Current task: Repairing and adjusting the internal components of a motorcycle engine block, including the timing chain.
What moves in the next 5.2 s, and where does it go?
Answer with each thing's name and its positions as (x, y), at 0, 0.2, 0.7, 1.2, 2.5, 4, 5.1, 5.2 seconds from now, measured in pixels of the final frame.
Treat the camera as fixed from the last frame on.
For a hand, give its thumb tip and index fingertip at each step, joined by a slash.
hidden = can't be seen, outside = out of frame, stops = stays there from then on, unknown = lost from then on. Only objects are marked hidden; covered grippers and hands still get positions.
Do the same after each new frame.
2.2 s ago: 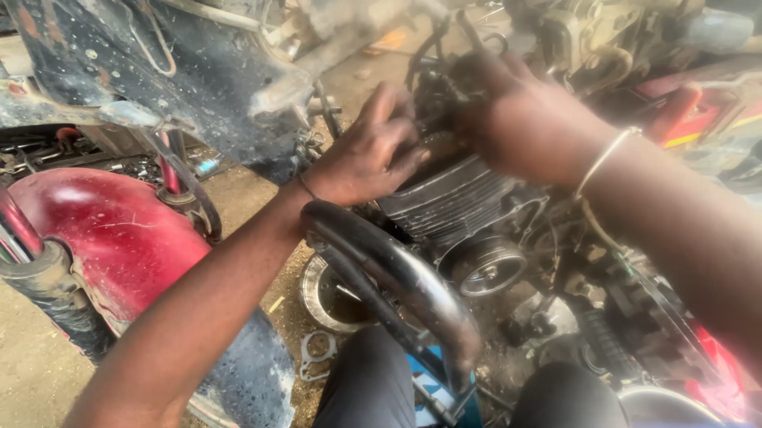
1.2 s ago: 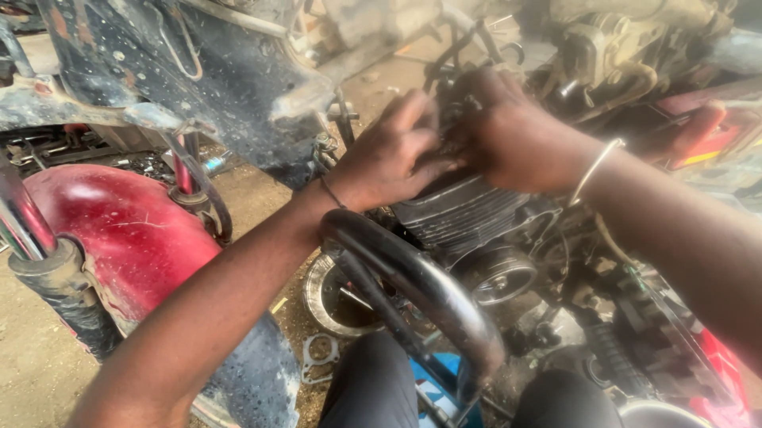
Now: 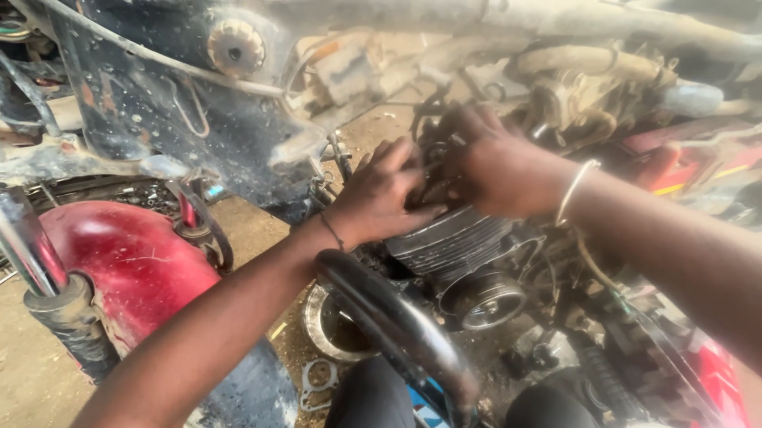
cam sprocket with timing chain: (433, 194) (432, 197) (441, 195) (444, 194) (443, 184) (447, 187) (448, 192) (450, 193)
left hand: (439, 215)/(417, 196) (442, 207)/(436, 182) (429, 197)/(418, 188) (433, 195)/(421, 188) (433, 189)/(414, 177) (441, 202)/(419, 189) (432, 204)/(421, 197) (434, 206)/(422, 198)
right hand: (459, 198)/(434, 187) (443, 197)/(428, 190) (469, 187)/(457, 179) (463, 188)/(449, 175) (484, 420)/(453, 363) (471, 177)/(454, 169) stops

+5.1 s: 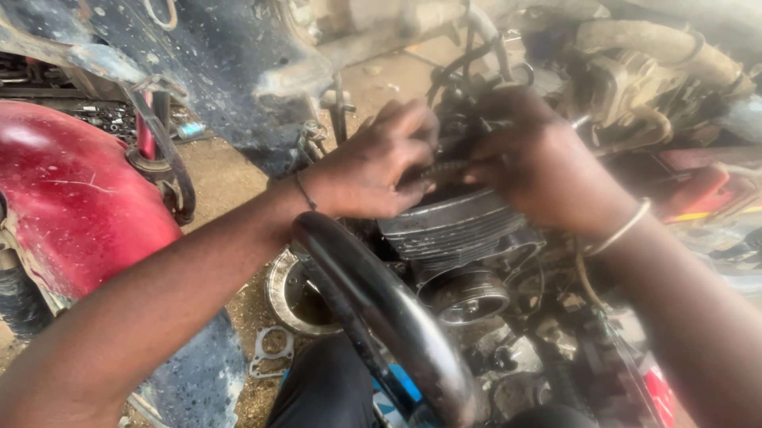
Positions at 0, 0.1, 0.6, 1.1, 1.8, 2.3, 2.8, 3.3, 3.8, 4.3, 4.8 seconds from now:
left hand: (426, 188)/(416, 177) (427, 190)/(417, 177) (430, 185)/(414, 177) (431, 190)/(419, 181) (432, 187)/(419, 181) (434, 186)/(420, 180) (437, 185)/(419, 179) (436, 183)/(419, 177) (435, 184)/(420, 175) (436, 184)/(419, 178) (444, 196)/(429, 180)
right hand: (472, 171)/(461, 156) (473, 170)/(459, 156) (465, 180)/(456, 161) (474, 180)/(461, 168) (475, 184)/(467, 168) (469, 189)/(460, 168) (468, 187)/(460, 167) (470, 187)/(462, 164) (469, 186)/(461, 165) (472, 190)/(462, 171) (462, 185)/(444, 181)

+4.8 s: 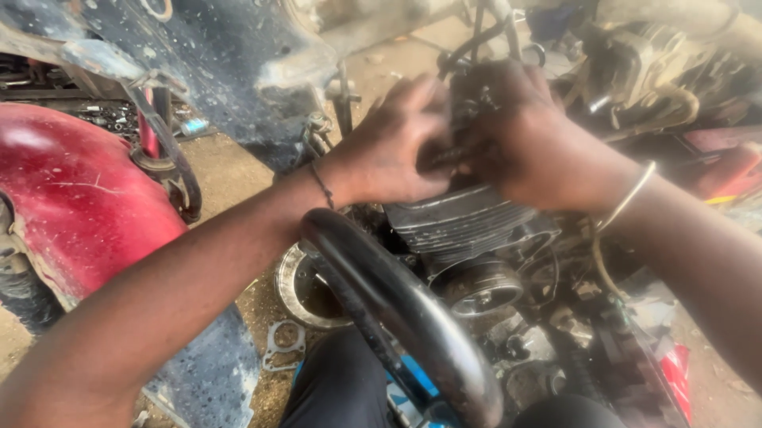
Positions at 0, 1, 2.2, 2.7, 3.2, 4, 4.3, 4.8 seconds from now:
cam sprocket with timing chain: (445, 162) (470, 162) (484, 171) (500, 168) (476, 166) (470, 158) (476, 162) (480, 159)
left hand: (449, 176)/(433, 160) (452, 165)/(429, 153) (490, 150)/(459, 143) (505, 151)/(474, 143) (482, 146)/(452, 133) (481, 139)/(433, 134) (485, 144)/(432, 140) (489, 143)/(447, 133)
right hand: (467, 163)/(448, 159) (479, 326)/(489, 321) (415, 406)/(383, 379) (408, 385)/(377, 362) (460, 346)/(486, 300) (446, 291)/(525, 268) (446, 294)/(524, 270) (443, 310)/(479, 282)

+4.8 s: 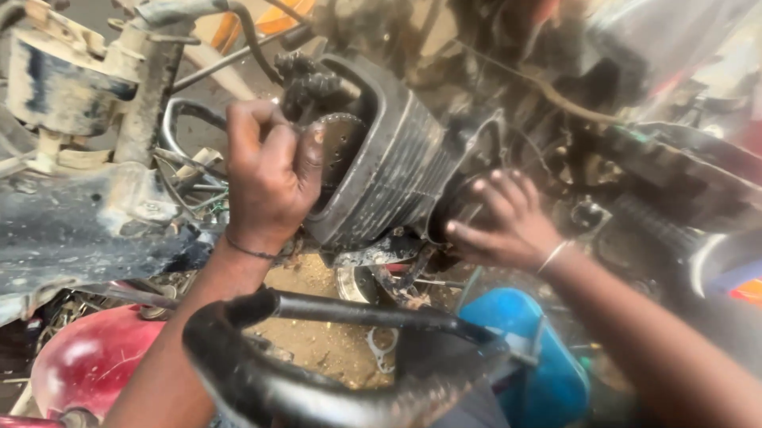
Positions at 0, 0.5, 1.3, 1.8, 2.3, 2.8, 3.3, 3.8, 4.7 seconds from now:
cam sprocket with timing chain: (339, 145) (355, 138) (349, 139) (332, 132) (318, 144) (295, 174) (320, 135) (322, 143) (323, 141)
round metal flywheel rotor: (474, 210) (473, 229) (481, 220) (466, 213) (448, 207) (470, 202) (470, 202) (470, 202) (458, 213)
T-handle socket wrench: hidden hidden hidden hidden hidden hidden (580, 298) (547, 256) (546, 263)
left hand: (326, 131)/(297, 148) (340, 129)/(310, 146) (331, 125)/(304, 142) (319, 123)/(292, 140) (302, 125)/(272, 146) (313, 156)/(304, 162) (314, 126)/(273, 135) (329, 136)/(291, 109) (325, 121)/(294, 105)
right hand: (460, 261)/(458, 224) (451, 258)/(453, 229) (473, 241)/(450, 245) (455, 224)/(441, 231) (431, 247)/(435, 212) (508, 356)/(500, 335) (597, 321)/(594, 294) (564, 283)/(547, 241) (580, 366)/(573, 310)

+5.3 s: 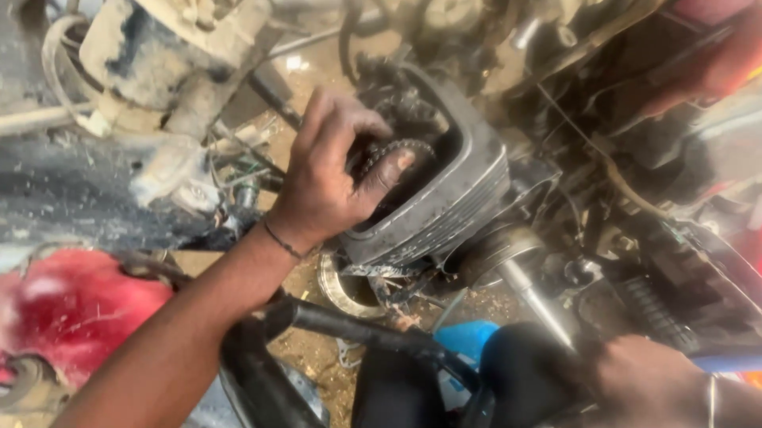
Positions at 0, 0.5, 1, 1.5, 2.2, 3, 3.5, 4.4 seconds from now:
cam sprocket with timing chain: (400, 166) (416, 160) (462, 167) (466, 170) (441, 150) (436, 159) (439, 158) (443, 153)
round metal flywheel rotor: (502, 257) (509, 256) (530, 257) (558, 260) (577, 250) (563, 249) (556, 243) (545, 241)
T-handle socket wrench: (560, 333) (572, 334) (578, 330) (600, 330) (613, 309) (609, 320) (600, 320) (597, 323)
left hand: (404, 155)/(377, 133) (406, 140)/(379, 134) (444, 152)/(424, 135) (446, 159)/(431, 127) (433, 137)/(402, 121) (442, 124)/(397, 130) (443, 123)/(397, 130) (451, 118)/(406, 125)
right hand: (598, 404)/(597, 380) (613, 411)/(625, 394) (612, 405)/(631, 394) outside/(646, 392) (646, 415)/(671, 376) (627, 380)/(651, 386) (619, 378)/(636, 381) (613, 380)/(628, 380)

